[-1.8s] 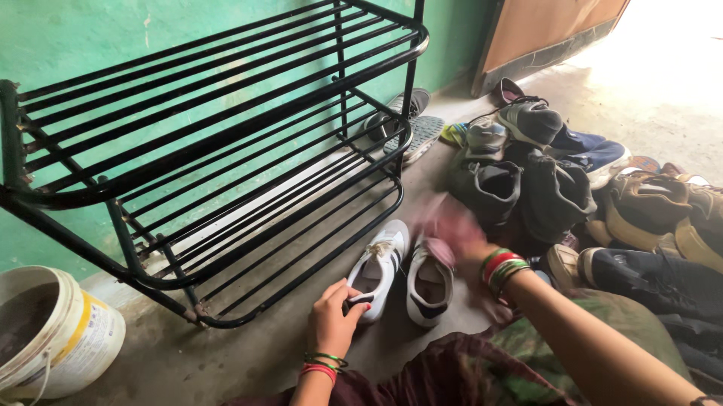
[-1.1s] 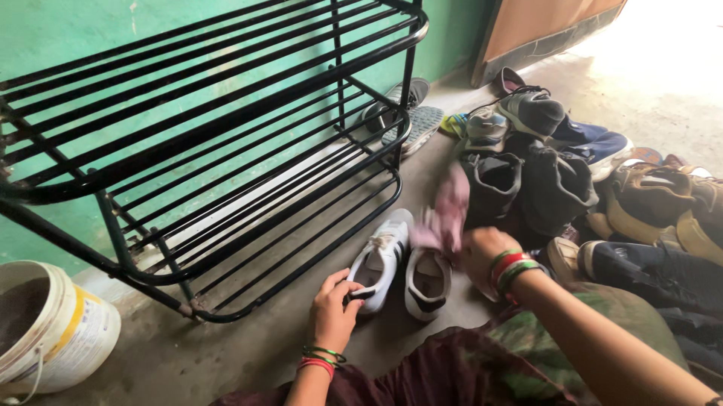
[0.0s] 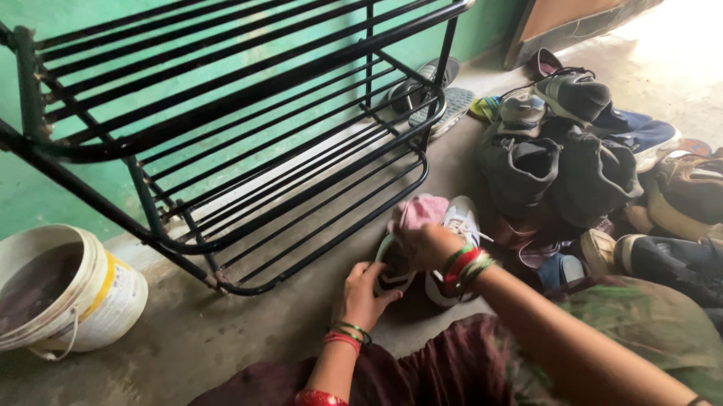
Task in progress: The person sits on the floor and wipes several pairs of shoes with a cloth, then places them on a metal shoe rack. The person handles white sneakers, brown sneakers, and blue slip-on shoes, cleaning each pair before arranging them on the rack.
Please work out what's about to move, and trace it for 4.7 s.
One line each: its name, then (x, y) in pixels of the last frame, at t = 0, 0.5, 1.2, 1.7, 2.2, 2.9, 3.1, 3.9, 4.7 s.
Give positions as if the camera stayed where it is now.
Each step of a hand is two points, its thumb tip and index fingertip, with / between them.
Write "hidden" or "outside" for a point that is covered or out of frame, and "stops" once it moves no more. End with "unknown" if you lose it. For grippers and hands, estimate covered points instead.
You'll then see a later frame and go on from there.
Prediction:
white sneaker with black stripes: (394, 257) (395, 227) (378, 249) (399, 230) (409, 241) (401, 239) (401, 241) (478, 198) outside
white sneaker with black stripes: (456, 237) (456, 237) (456, 237) (456, 237) (456, 237) (450, 246) (451, 252) (604, 191) hidden
pink cloth: (420, 214) (363, 224) (347, 224) (361, 240) (497, 220) stops
left hand: (395, 288)/(386, 264) (363, 262)/(363, 269) (336, 264)/(343, 266) (357, 262)/(359, 260) (396, 309)/(402, 267) (392, 292)/(395, 273) (396, 297)/(395, 280) (447, 270)/(460, 261) (689, 5)/outside
right hand: (416, 255)/(411, 247) (394, 274)/(374, 260) (401, 260)/(378, 249) (433, 266)/(414, 265) (449, 262)/(462, 234) (430, 298)/(445, 274) (431, 296)/(447, 273) (494, 270)/(515, 260) outside

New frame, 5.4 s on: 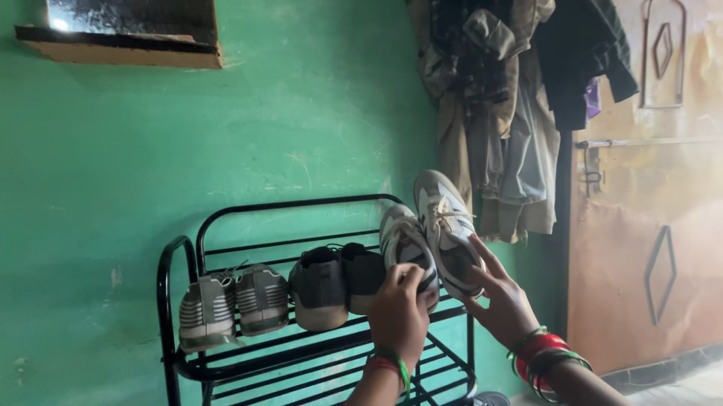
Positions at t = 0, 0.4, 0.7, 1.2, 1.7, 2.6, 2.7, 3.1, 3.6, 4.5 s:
white sneaker with black stripes: (407, 250) (414, 263) (417, 252) (412, 249) (411, 248) (406, 252) (406, 252) (406, 252) hidden hidden
white sneaker with black stripes: (448, 231) (449, 262) (450, 257) (451, 252) (451, 249) (441, 250) (441, 250) (441, 250) hidden hidden
left hand: (430, 289)/(424, 272) (433, 284)/(410, 249) (435, 279)/(418, 241) (434, 279)/(432, 275) (423, 280)/(429, 273) (440, 292)/(445, 277) (442, 303)/(454, 283) outside outside outside
right hand: (462, 299)/(463, 272) (452, 296)/(469, 249) (443, 290)/(478, 243) (445, 280)/(479, 237) (462, 283)/(464, 252) (466, 297)/(455, 270) (480, 308)/(469, 276) outside outside outside

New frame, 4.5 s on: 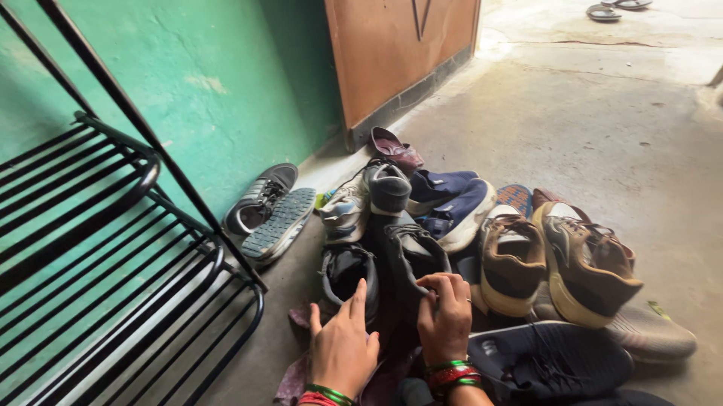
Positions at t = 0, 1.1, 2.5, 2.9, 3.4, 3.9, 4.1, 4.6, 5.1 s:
pink cloth: (298, 361) (298, 361) (298, 361) (298, 361) (355, 334) (328, 373) (305, 393) (301, 360) (256, 339)
brown and white sneaker: (512, 259) (507, 240) (224, 383) outside (224, 405) (236, 403) (240, 402) (216, 399) (224, 397)
brown and white sneaker: (585, 263) (586, 252) (266, 367) outside stops
left hand: (375, 335)/(360, 276) (511, 284)/(518, 266) outside outside outside outside outside outside outside
right hand: (431, 295)/(424, 282) (575, 304)/(585, 277) outside (296, 369)/(291, 353) (341, 343)/(329, 315) (320, 335)/(309, 316) (285, 323)/(287, 324) (264, 379)/(267, 346) (270, 317)/(254, 306)

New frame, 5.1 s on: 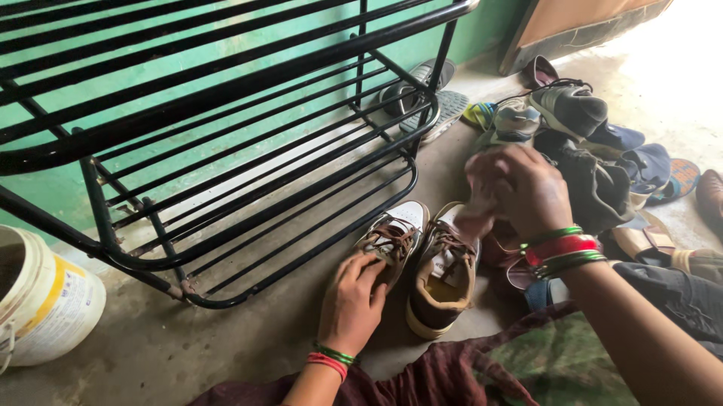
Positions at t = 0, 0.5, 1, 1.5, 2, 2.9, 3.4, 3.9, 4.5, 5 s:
pink cloth: (480, 197) (465, 232) (439, 241) (443, 234) (463, 233) (468, 255) (474, 231) (461, 228) (453, 223) (477, 221)
brown and white sneaker: (444, 271) (444, 271) (445, 295) (451, 286) (449, 284) (457, 247) (473, 245) (480, 245) (479, 246) (491, 241)
left hand: (382, 286)/(380, 264) (391, 301)/(393, 274) (417, 286)/(409, 253) (420, 269)/(415, 253) (417, 259)/(410, 247) (417, 243)/(412, 230) (434, 254)/(433, 213) (442, 258)/(436, 220) (438, 256)/(427, 220) (449, 262)/(423, 210)
right hand: (489, 186)/(481, 168) (486, 234)/(474, 223) (456, 235)/(460, 230) (437, 247)/(438, 222) (461, 260)/(457, 231) (457, 263)/(456, 231) (459, 257)/(461, 220) (469, 247)/(457, 229) (472, 241)/(448, 224) (472, 235)/(458, 220)

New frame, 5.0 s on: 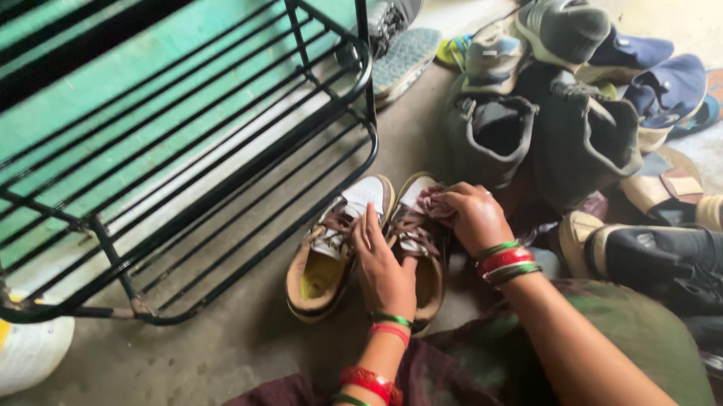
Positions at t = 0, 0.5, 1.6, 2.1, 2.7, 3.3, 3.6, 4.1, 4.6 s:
pink cloth: (436, 203) (426, 194) (451, 194) (439, 237) (430, 258) (431, 218) (402, 271) (418, 220) (456, 196)
brown and white sneaker: (420, 248) (420, 248) (409, 240) (408, 238) (406, 231) (404, 235) (407, 221) (406, 240) (414, 251)
left hand: (410, 253)/(367, 201) (410, 249)/(405, 208) (358, 235)/(370, 219) (358, 234)/(368, 217) (357, 231)/(367, 214) (357, 231)/(366, 215) (357, 232)/(367, 213) (363, 233)/(360, 219) (407, 290)/(403, 286)
right hand: (439, 216)/(419, 201) (438, 207)/(432, 184) (451, 220)/(436, 203) (458, 254)/(437, 248) (459, 253)/(437, 249) (451, 248)/(424, 239) (438, 275)/(408, 270) (447, 236)/(423, 228) (473, 219)/(451, 199)

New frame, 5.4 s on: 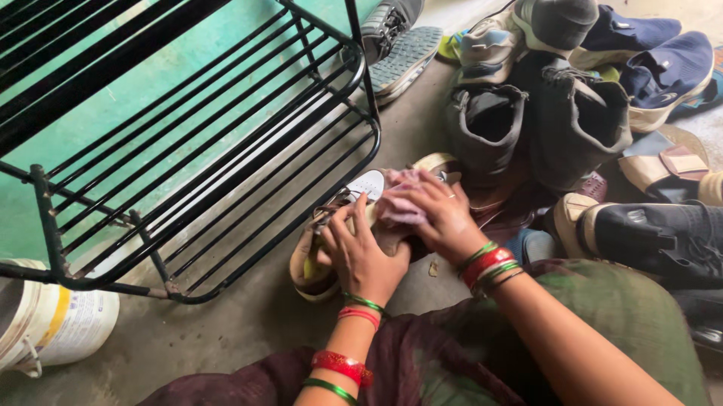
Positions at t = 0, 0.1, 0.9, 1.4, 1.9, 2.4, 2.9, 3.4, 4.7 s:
pink cloth: (401, 197) (417, 176) (432, 157) (406, 186) (419, 206) (430, 167) (426, 187) (427, 187) (377, 157)
left hand: (402, 238)/(361, 190) (402, 243)/(351, 189) (397, 247)/(345, 195) (401, 265)/(361, 219) (412, 271)/(360, 223) (406, 274)/(365, 222) (410, 277)/(366, 221) (407, 272)/(367, 222) (369, 190)/(376, 199)
right hand: (420, 215)/(397, 185) (430, 202)/(411, 173) (434, 172)/(417, 156) (393, 210)/(387, 187) (392, 246)/(373, 219) (442, 192)/(422, 163) (416, 218)/(395, 193) (419, 222)/(397, 196) (383, 168)/(372, 157)

